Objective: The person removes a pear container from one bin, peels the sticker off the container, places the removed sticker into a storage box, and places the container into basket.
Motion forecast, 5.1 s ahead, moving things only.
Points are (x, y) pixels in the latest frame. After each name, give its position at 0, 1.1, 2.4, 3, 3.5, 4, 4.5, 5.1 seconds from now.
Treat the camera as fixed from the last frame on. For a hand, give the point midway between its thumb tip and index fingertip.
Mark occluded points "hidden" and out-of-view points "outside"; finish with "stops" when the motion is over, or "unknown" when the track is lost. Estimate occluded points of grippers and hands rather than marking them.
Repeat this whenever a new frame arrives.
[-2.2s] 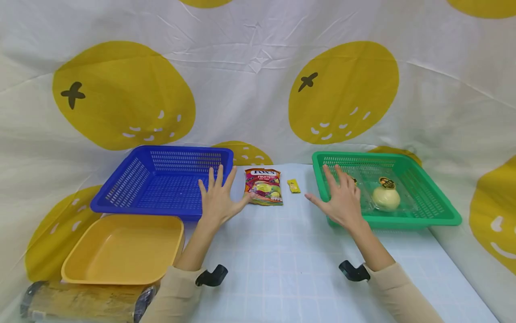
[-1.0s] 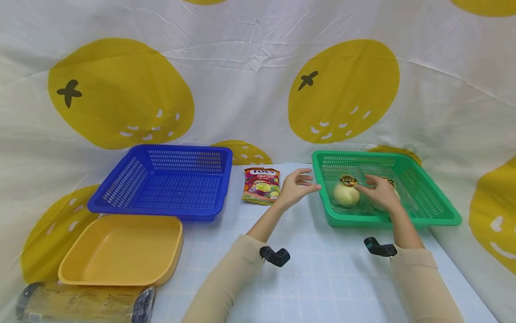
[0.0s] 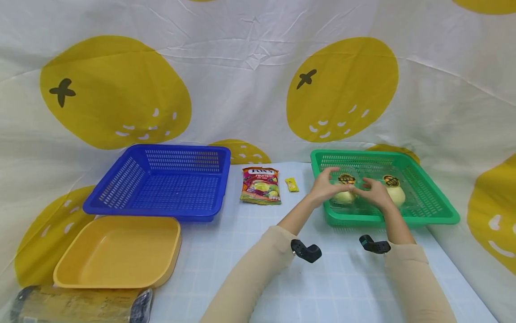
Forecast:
clear plastic container with pear: (346, 189) (348, 187) (350, 184) (357, 180) (352, 178) (347, 183) (334, 194) (311, 207)
black and gold sticker: (347, 179) (348, 179) (351, 176) (361, 169) (358, 168) (354, 171) (339, 181) (316, 194)
left hand: (347, 177) (355, 182) (352, 181) (350, 182) (343, 180) (336, 183) (319, 195) (294, 210)
right hand: (359, 183) (361, 184) (363, 180) (377, 179) (377, 178) (376, 182) (360, 194) (336, 208)

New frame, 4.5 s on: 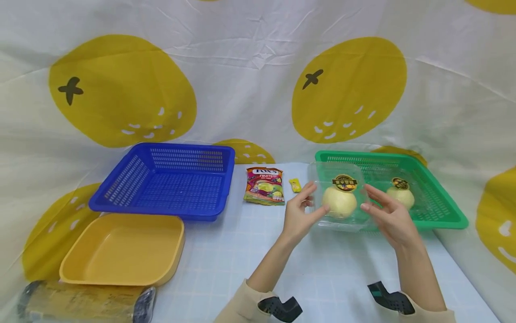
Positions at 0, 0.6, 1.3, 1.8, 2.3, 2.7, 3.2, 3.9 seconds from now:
clear plastic container with pear: (339, 196) (315, 209) (288, 227) (270, 237) (266, 242) stops
black and gold sticker: (344, 183) (321, 196) (292, 212) (274, 223) (271, 227) stops
left hand: (323, 197) (298, 211) (267, 232) (249, 243) (246, 246) stops
right hand: (365, 196) (341, 210) (310, 230) (291, 242) (288, 245) (287, 248) (286, 247) (283, 237)

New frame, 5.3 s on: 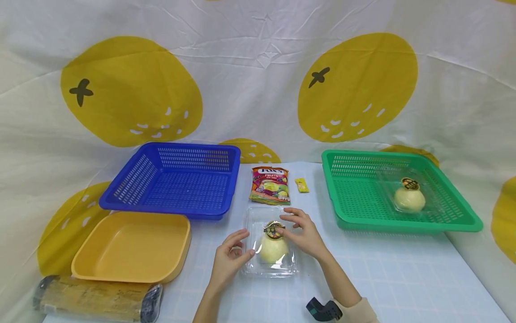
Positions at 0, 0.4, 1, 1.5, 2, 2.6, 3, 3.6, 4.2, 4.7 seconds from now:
left hand: (250, 246) (255, 231) (265, 224) (270, 226) (272, 226) (273, 228) (274, 232) (273, 232) (271, 228) (271, 229)
right hand: (279, 226) (280, 228) (288, 223) (288, 230) stops

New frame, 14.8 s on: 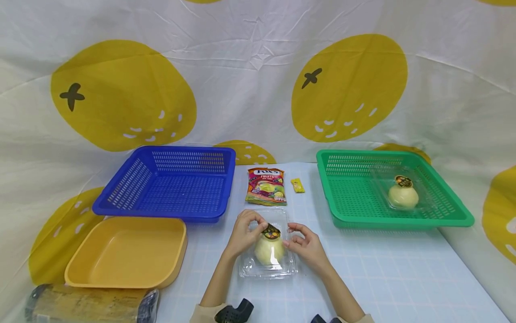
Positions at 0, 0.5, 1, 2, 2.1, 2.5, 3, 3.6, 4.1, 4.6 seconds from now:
black and gold sticker: (271, 231) (270, 231) (270, 231) (268, 230) (268, 230) (267, 230) (267, 229) (266, 227) (264, 223) (225, 224)
left hand: (264, 228) (264, 227) (263, 227) (263, 226) (263, 227) (262, 227) (261, 226) (260, 225) (257, 221) (215, 224)

